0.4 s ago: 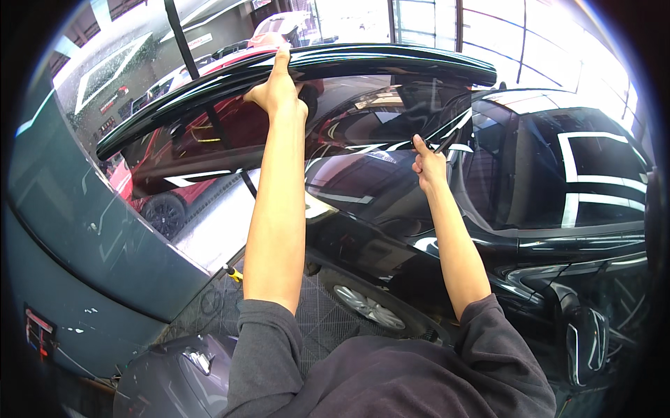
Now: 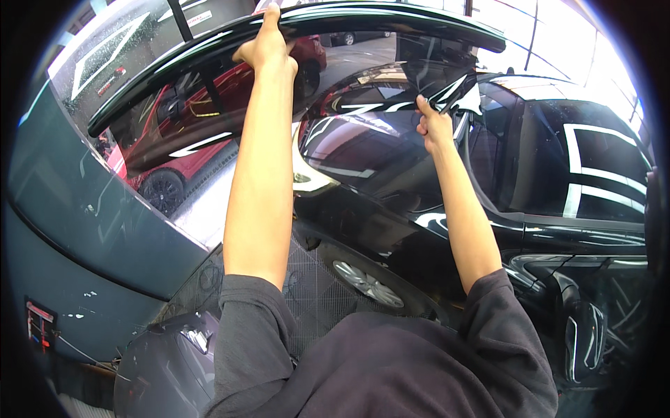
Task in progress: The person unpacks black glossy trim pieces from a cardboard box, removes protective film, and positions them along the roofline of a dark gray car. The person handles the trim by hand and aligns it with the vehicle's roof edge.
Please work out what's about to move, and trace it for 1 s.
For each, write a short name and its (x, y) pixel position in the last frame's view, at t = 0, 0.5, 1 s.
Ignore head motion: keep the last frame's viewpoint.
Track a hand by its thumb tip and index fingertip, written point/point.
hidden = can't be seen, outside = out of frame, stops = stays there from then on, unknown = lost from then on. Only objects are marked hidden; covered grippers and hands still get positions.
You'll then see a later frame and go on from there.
roll of dark tint film: (298, 33) (299, 29) outside
slim black utility knife: (451, 102) (456, 103) (488, 66)
left hand: (278, 5)/(240, 45) (283, 4)/(238, 48) outside
right hand: (418, 96)/(419, 107) (423, 95)/(424, 104) (450, 51)/(452, 64)

